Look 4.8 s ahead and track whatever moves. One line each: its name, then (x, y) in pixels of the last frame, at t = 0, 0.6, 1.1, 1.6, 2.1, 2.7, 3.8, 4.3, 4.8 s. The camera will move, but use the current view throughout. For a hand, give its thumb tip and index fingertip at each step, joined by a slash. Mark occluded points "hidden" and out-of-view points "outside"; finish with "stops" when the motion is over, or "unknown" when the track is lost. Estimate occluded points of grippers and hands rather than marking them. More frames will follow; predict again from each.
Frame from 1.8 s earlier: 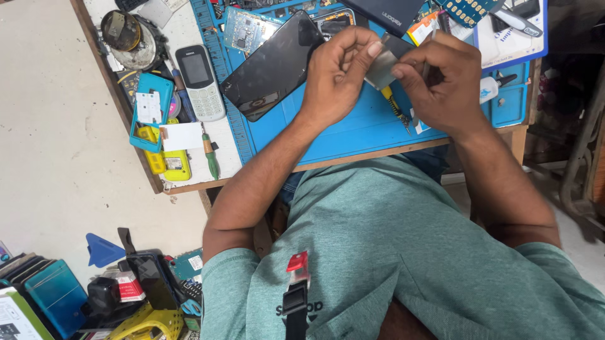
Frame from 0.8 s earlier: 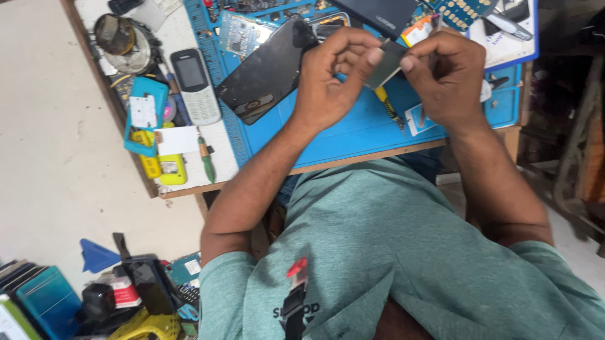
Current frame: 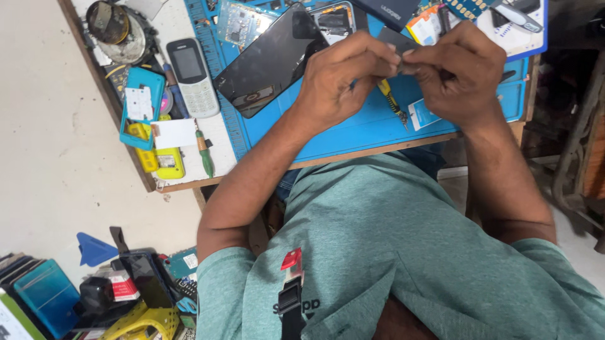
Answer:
thin silver metal pry sheet: (401, 64) (396, 53) (381, 39) (393, 48) (402, 55) (406, 63) (399, 84) (401, 60) (398, 60)
silver metal tweezers: hidden (432, 104) (407, 106) (384, 107) stops
left hand: (378, 70)/(387, 70) (379, 63)/(385, 65) (368, 37)/(362, 22) (382, 46)/(374, 33) (383, 55)/(385, 26) (379, 63)/(386, 59) (387, 85)/(391, 70) (373, 44)/(395, 48) (376, 42)/(394, 54)
right hand: (400, 62)/(410, 52) (414, 68)/(413, 62) (376, 97)/(371, 68) (396, 54)/(405, 56) (405, 46)/(410, 56) (409, 54)/(422, 57) (393, 80)/(412, 75) (401, 63)/(409, 62) (398, 69)/(410, 59)

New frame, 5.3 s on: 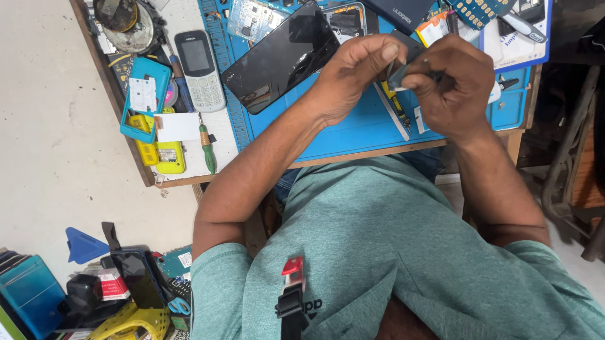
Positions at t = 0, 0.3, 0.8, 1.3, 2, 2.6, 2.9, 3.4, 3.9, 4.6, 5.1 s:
thin silver metal pry sheet: (407, 72) (408, 61) (411, 57) (410, 59) (404, 63) (446, 42) (433, 52) (434, 36) (433, 34) (389, 53) (390, 75)
black smartphone screen: (281, 58) (281, 58) (281, 58) (281, 58) (281, 58) (285, 56) (285, 56) (315, 56) (345, 67) (347, 66) (351, 64)
left hand: (391, 49)/(404, 69) (389, 42)/(405, 55) (390, 36)/(408, 47) (389, 52)/(390, 25) (389, 57)/(391, 53) (315, 88)/(287, 4) (309, 85)/(280, 13) (345, 71)/(308, 12) (366, 72)/outside (366, 71)/(358, 69) (369, 70)/(362, 68)
right hand: (402, 83)/(414, 70) (403, 69)/(418, 62) (407, 58)/(430, 55) (406, 58)/(419, 45) (403, 62)/(417, 55) (448, 41)/(455, 32) (426, 47)/(433, 44) (417, 34)/(428, 29) (418, 32)/(418, 37) (390, 69)/(393, 24) (377, 92)/(379, 36)

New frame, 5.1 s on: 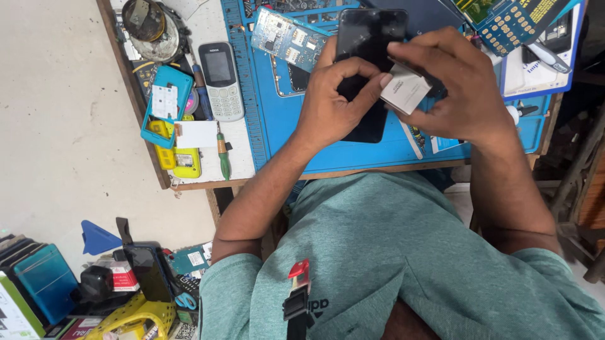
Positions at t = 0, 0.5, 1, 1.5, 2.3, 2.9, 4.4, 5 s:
thin silver metal pry sheet: (406, 89) (405, 76) (395, 86) (399, 87) (406, 89) (401, 90) (465, 28) (446, 40)
black smartphone screen: (369, 76) (373, 78) (372, 81) (376, 80) (373, 87) (378, 89) (358, 70) (361, 85)
left hand: (386, 82)/(379, 80) (391, 87)/(381, 84) (388, 88)/(379, 89) (392, 94)/(387, 91) (394, 90)/(386, 92) (396, 109)/(397, 72) (383, 79)/(345, 16) (372, 79)/(381, 55)
right hand: (391, 103)/(398, 51) (392, 98)/(408, 52) (409, 80)/(415, 75) (413, 77)/(418, 75) (390, 114)/(409, 73) (395, 103)/(411, 72) (494, 34)/(455, 21) (424, 44)/(428, 43)

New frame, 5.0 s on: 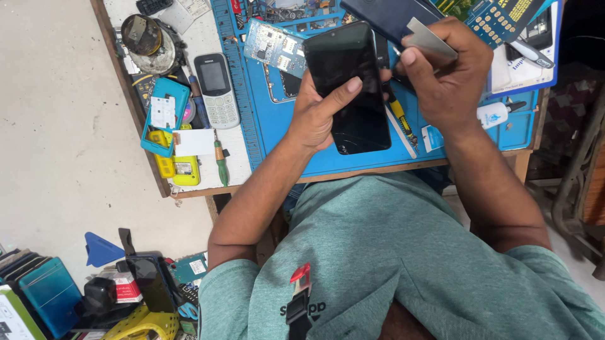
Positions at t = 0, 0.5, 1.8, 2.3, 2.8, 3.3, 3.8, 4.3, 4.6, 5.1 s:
thin silver metal pry sheet: (430, 42) (413, 35) hidden hidden hidden hidden hidden hidden hidden hidden
black smartphone screen: (348, 89) (355, 90) (355, 88) (355, 89) (343, 79) (335, 74) (332, 73) (327, 73) (326, 73) (317, 69)
left hand: (360, 83)/(368, 59) (362, 78)/(364, 43) (350, 71)/(363, 64) (349, 70)/(362, 61) (333, 61)/(349, 58) (322, 55)/(339, 50) (317, 52)/(334, 50) (310, 52)/(327, 45) (309, 52)/(325, 46) (296, 47)/(314, 43)
right hand: (408, 47)/(413, 46) (398, 42)/(401, 17) (391, 40)/(391, 25) (389, 42)/(390, 27) (378, 55)/(375, 46) (375, 64)/(371, 56) (374, 70)/(370, 61) (373, 74)/(368, 65) (372, 76)/(366, 68) (372, 84)/(366, 75)

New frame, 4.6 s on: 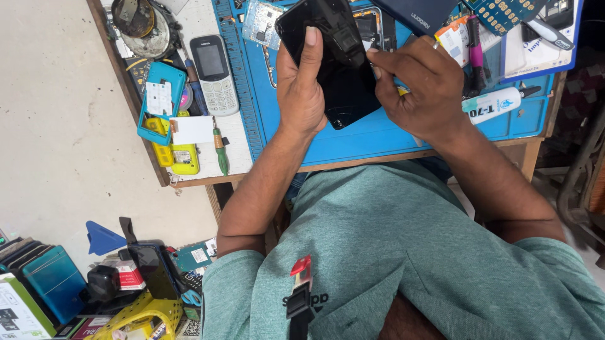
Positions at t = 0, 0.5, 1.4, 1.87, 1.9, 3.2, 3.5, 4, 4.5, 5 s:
thin silver metal pry sheet: hidden hidden (415, 59) (431, 32) (432, 28) (392, 14) hidden hidden hidden hidden
black smartphone screen: (329, 60) (320, 56) (302, 53) (328, 61) (330, 60) (356, 79) (355, 79) (360, 82) (356, 84) (355, 84)
left hand: (311, 39)/(328, 32) (298, 33)/(316, 29) (266, 24)/(290, 13) (302, 28)/(330, 18) (305, 29)/(333, 21) (354, 53)/(370, 45) (356, 52)/(374, 43) (366, 55)/(383, 44) stops
right hand: (377, 63)/(372, 56) (378, 72)/(372, 63) (421, 58)/(416, 48) (421, 33)/(420, 13) (421, 30)/(420, 8) (414, 17)/(401, 13) (408, 17)/(396, 16) (406, 18)/(396, 18) (405, 24)/(396, 20) (399, 22)/(397, 19)

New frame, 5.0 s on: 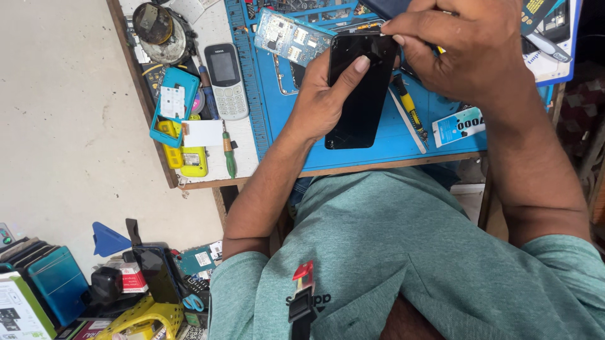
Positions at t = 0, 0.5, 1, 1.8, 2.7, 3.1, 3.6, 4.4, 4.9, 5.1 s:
black smartphone screen: (358, 92) (360, 91) (360, 93) (362, 97) (364, 99) (365, 97) (364, 101) (369, 98) stops
left hand: (365, 63)/(383, 55) (363, 62)/(381, 50) (366, 62)/(382, 56) (369, 67)/(386, 64) (372, 69)/(386, 66) (372, 66)/(385, 63) (375, 73)/(384, 72) (376, 69)/(384, 68) (375, 67)/(389, 65) (375, 68)/(390, 65)

